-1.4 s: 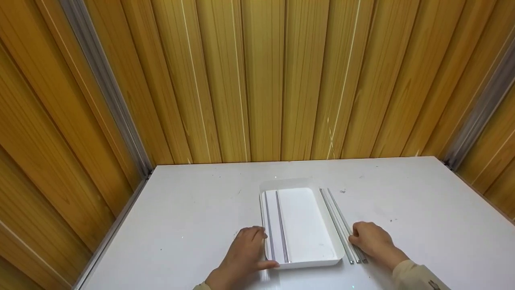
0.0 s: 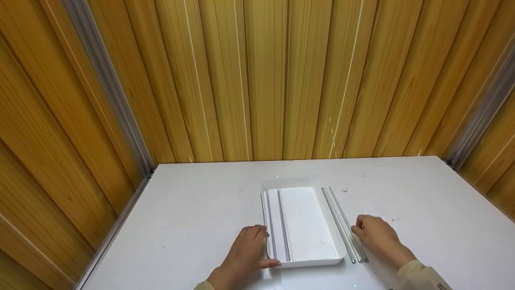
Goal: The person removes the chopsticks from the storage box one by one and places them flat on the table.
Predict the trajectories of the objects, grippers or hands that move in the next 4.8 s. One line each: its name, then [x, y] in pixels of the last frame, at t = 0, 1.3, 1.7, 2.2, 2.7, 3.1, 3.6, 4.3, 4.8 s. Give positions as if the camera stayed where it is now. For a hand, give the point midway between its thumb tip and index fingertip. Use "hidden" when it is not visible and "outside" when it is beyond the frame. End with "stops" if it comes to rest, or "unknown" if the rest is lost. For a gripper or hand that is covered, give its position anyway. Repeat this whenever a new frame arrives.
right hand: [360, 234] [320, 223] [315, 226] [306, 232] [301, 239] [296, 244] stops

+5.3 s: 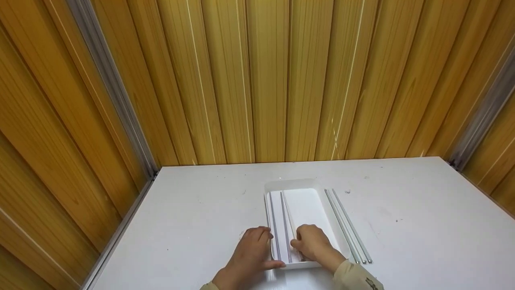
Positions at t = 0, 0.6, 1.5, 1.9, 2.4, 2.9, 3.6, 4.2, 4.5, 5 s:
white chopstick: [291, 225] [296, 223] [312, 219] [320, 217] [326, 216] [334, 215] [345, 221] [352, 221] [354, 223] [356, 224]
right hand: [300, 247] [307, 244] [324, 237] [331, 236] [337, 235] [344, 233] [355, 234] [366, 237] [368, 238] [371, 243]

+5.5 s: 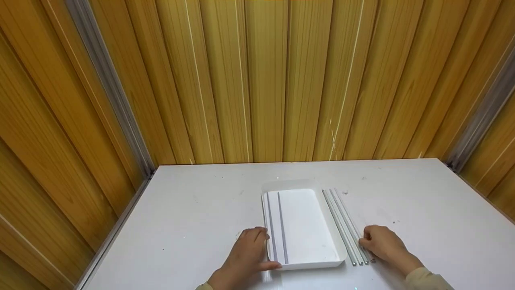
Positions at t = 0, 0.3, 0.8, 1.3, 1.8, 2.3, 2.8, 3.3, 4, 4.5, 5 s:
right hand: [368, 247] [368, 247] [368, 246] [369, 242] [355, 229] [340, 225] [330, 227] [320, 230] [309, 237] [302, 240] [294, 244]

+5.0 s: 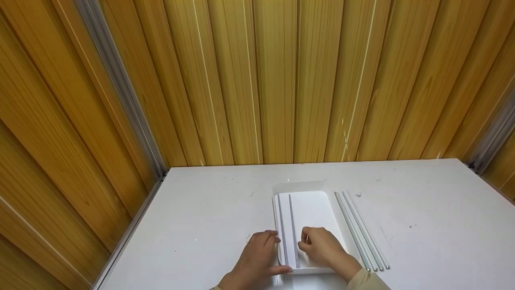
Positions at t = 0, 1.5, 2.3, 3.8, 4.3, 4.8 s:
purple chopstick: [294, 230] [295, 229] [296, 228] [309, 223] [314, 221] [319, 220]
right hand: [305, 248] [303, 253] [304, 252] [319, 244] [325, 241] [331, 240]

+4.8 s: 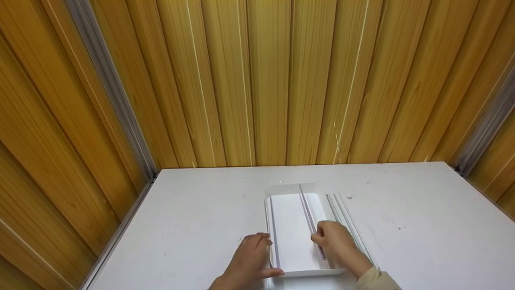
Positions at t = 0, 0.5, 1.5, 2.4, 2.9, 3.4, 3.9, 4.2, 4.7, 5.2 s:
purple chopstick: [311, 222] [318, 221] [331, 219] [346, 223] [353, 226] [359, 228] [362, 229] stops
right hand: [322, 242] [329, 242] [344, 239] [356, 241] [363, 244] [370, 246] [376, 248] stops

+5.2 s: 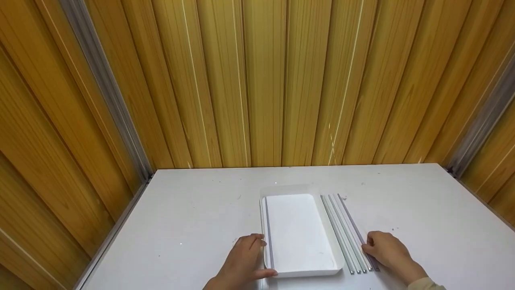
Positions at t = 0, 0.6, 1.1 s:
right hand: [371, 252] [372, 247] [363, 241]

